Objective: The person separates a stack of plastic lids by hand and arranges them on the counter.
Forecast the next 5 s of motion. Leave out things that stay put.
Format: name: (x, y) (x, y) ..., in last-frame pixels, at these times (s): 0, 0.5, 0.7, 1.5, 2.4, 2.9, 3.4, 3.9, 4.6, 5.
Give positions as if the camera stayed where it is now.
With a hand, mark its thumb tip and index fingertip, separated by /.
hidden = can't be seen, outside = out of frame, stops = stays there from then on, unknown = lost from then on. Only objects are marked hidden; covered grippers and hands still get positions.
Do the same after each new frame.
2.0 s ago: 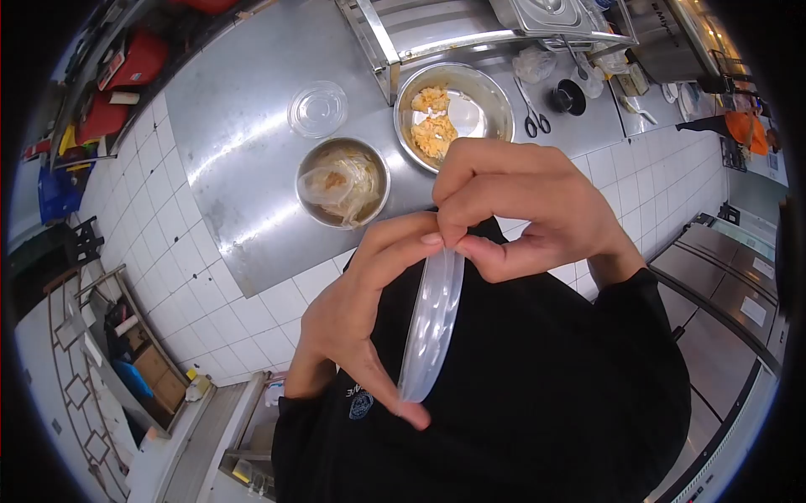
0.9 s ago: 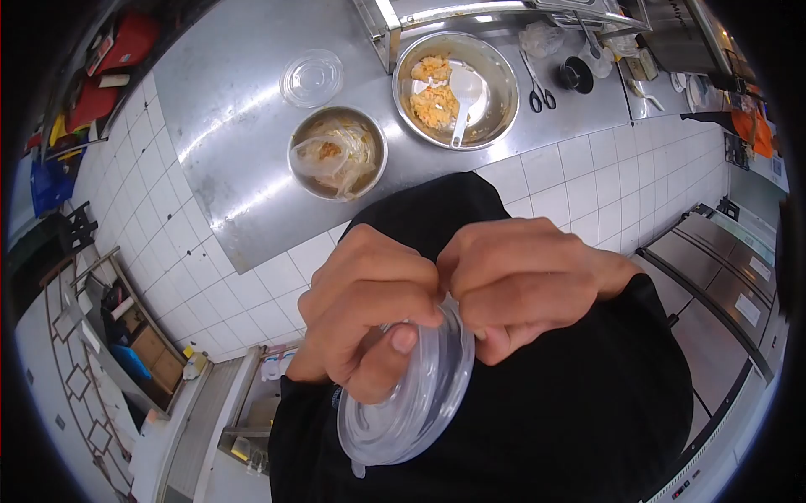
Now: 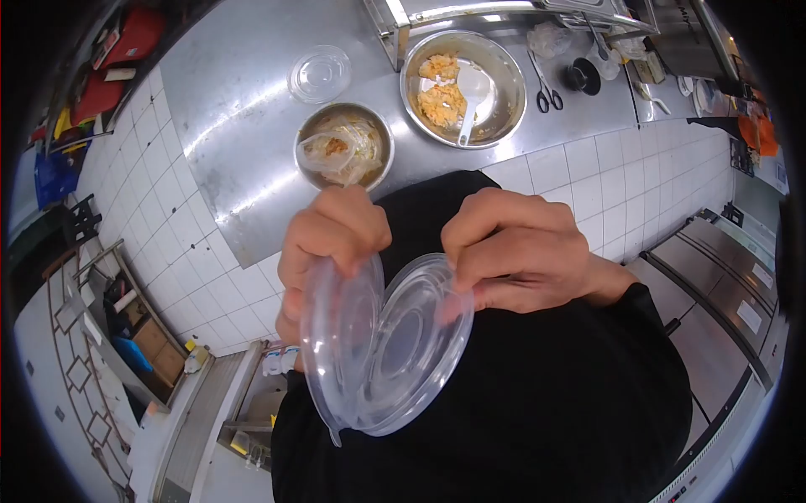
stack of clear plastic lids: (413, 345) (394, 203) (396, 147) (398, 112) (392, 109) (381, 101) (387, 115) (379, 118) (405, 110) (413, 98)
clear round plastic lid: (341, 340) (229, 109) (276, 95) (295, 99) stops
left hand: (269, 315)/(354, 273) (187, 116)/(210, 106) (241, 89)/(239, 97) (452, 145)/(430, 134) (435, 158)/(430, 140) (432, 145)/(427, 123) (447, 156)/(440, 136) (437, 151)/(431, 135) (451, 160)/(451, 143) (450, 145)/(452, 126)
right hand: (456, 312)/(460, 284) (477, 192)/(493, 166) (491, 149)/(500, 141) (450, 124)/(438, 102) (447, 154)/(461, 152) (435, 146)/(445, 135) (440, 141)/(433, 119) (433, 135)/(428, 128) (453, 138)/(447, 132) (460, 132)/(449, 124)

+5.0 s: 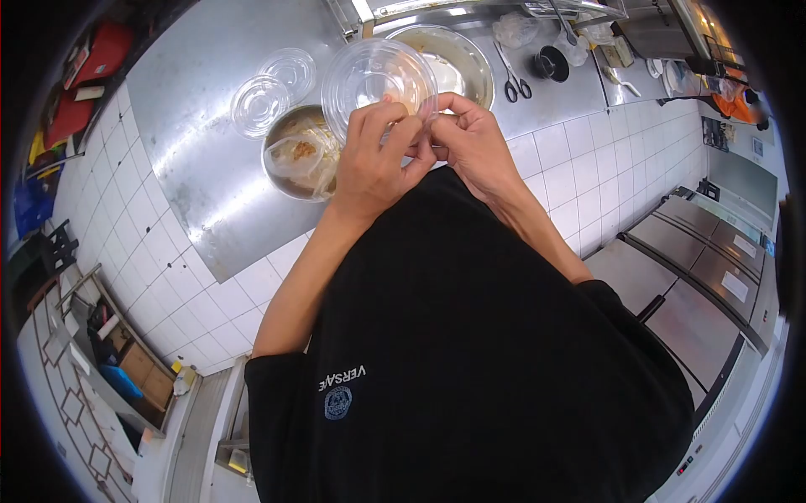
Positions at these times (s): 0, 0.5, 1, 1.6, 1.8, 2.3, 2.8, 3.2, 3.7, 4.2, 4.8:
stack of clear plastic lids: (379, 93) (362, 87) (377, 81) (377, 70) (380, 63) (386, 55) (425, 84) (463, 73) (585, 46) (715, 139) (709, 152)
left hand: (420, 138)/(421, 117) (411, 132)/(417, 119) (421, 129)/(417, 109) (421, 120)/(418, 119) (422, 123)/(417, 125) (412, 124)/(402, 115) (436, 138)/(433, 121) (477, 132)/(480, 114) (575, 96)/(590, 85) (697, 157)/(706, 156) (701, 161)/(706, 159)
right hand: (429, 124)/(417, 117) (422, 120)/(411, 113) (432, 113)/(416, 106) (431, 103)/(422, 94) (433, 102)/(426, 91) (429, 103)/(421, 98) (441, 122)/(431, 139) (483, 119)/(469, 130) (589, 94)/(572, 84) (706, 161)/(703, 154) (701, 161)/(698, 157)

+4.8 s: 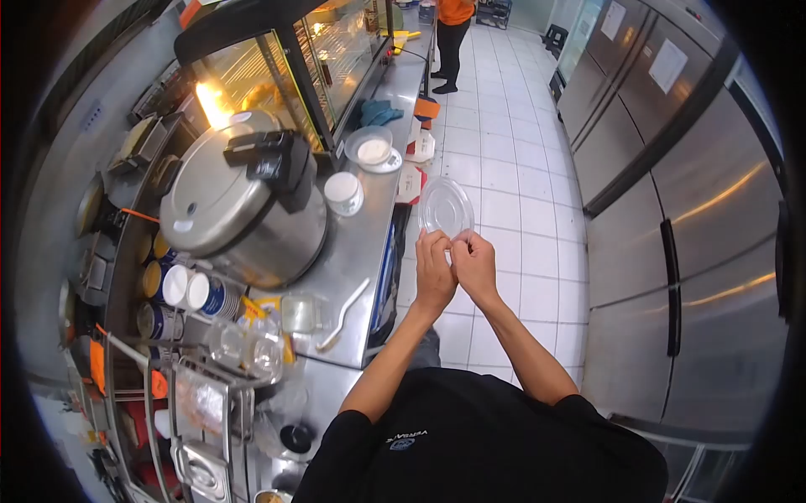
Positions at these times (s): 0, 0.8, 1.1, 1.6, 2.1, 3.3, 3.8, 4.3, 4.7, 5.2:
stack of clear plastic lids: (446, 211) (363, 67) (351, 56) (356, 43) (361, 40) (375, 69) (353, 91) (355, 194) (391, 363) outside
left hand: (457, 252)/(451, 243) (385, 79)/(380, 75) (377, 64)/(373, 61) (383, 50)/(380, 52) (377, 45)/(376, 46) (356, 76)/(357, 70) (362, 96)/(358, 94) (381, 182)/(375, 182) (401, 356)/(394, 364) outside
right hand: (458, 245)/(451, 251) (391, 78)/(383, 83) (383, 61)/(376, 67) (385, 48)/(384, 51) (381, 44)/(382, 46) (370, 105)/(369, 108) (368, 90)/(366, 94) (382, 181)/(393, 181) (400, 353)/(403, 352) outside

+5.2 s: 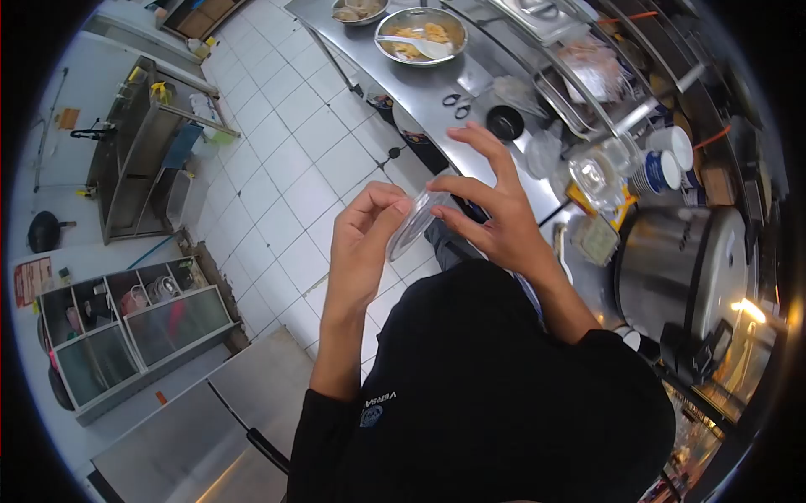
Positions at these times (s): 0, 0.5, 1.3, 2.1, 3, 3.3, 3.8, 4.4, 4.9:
stack of clear plastic lids: (414, 224) (330, 17) outside outside outside outside outside outside outside
left hand: (402, 203)/(406, 206) (322, 30)/(316, 25) outside outside outside outside outside outside outside
right hand: (441, 211)/(437, 180) (330, 46)/(329, 22) outside outside outside/(287, 5) outside/(283, 1) outside outside outside

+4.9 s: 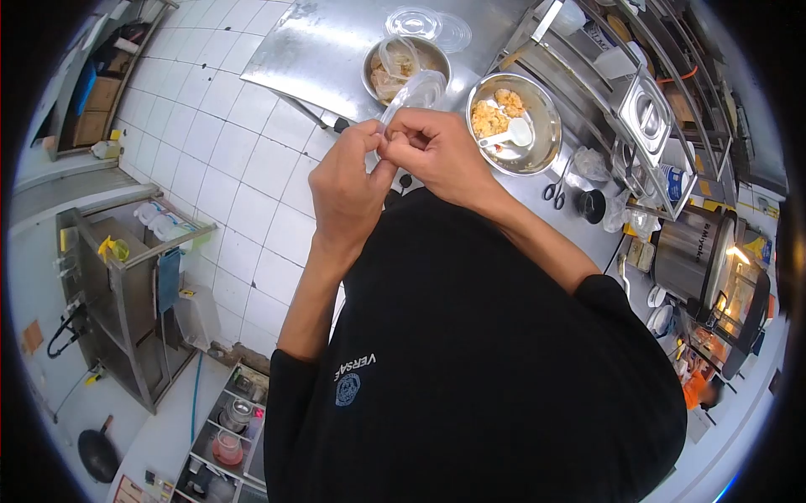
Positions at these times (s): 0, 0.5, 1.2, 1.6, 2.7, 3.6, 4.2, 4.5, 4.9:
stack of clear plastic lids: (411, 108) (407, 106) (403, 94) (423, 144) (400, 141) (293, 77) (258, 44) (242, 29) (246, 13)
left hand: (394, 148)/(378, 137) (376, 134)/(357, 134) (379, 140)/(364, 132) (402, 172)/(388, 157) (378, 166)/(375, 164) (281, 89)/(278, 91) (239, 56)/(237, 59) (225, 37)/(222, 40) (230, 20)/(227, 22)
right hand: (391, 144)/(405, 150) (384, 139)/(394, 142) (385, 143)/(388, 133) (396, 166)/(407, 173) (384, 164)/(394, 168) (286, 93)/(292, 103) (246, 57)/(254, 65) (235, 39)/(239, 45) (237, 18)/(238, 27)

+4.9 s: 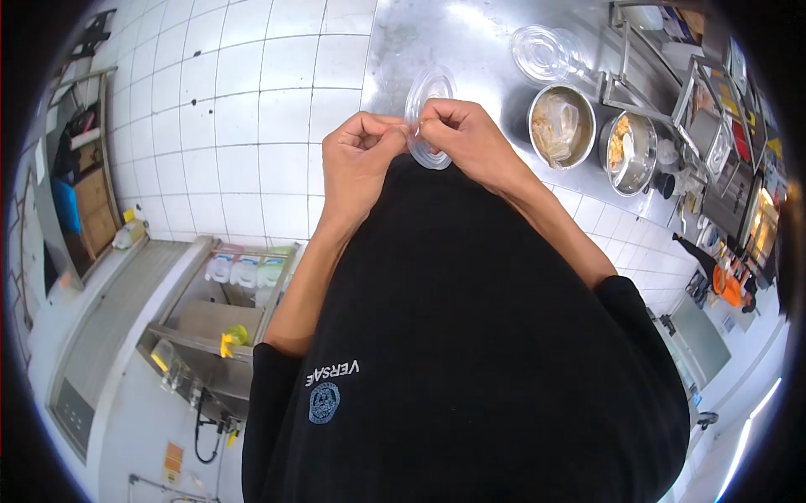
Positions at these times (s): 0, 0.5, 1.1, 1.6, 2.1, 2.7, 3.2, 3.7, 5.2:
stack of clear plastic lids: (431, 117) (440, 118) (453, 128) (469, 149) (474, 159) (469, 178) (476, 173) (487, 164) (601, 404)
left hand: (401, 128)/(399, 134) (433, 109)/(423, 101) (464, 106)/(461, 92) (472, 116)/(470, 118) (491, 128)/(473, 132) (480, 110)/(461, 141) (496, 112)/(476, 131) (506, 80)/(489, 102) outside
right hand: (419, 127)/(431, 144) (460, 96)/(461, 75) (467, 116)/(478, 108) (487, 136)/(486, 140) (489, 148)/(477, 156) (470, 162)/(456, 172) (479, 161)/(469, 163) (500, 165)/(497, 142) (659, 481)/(656, 457)

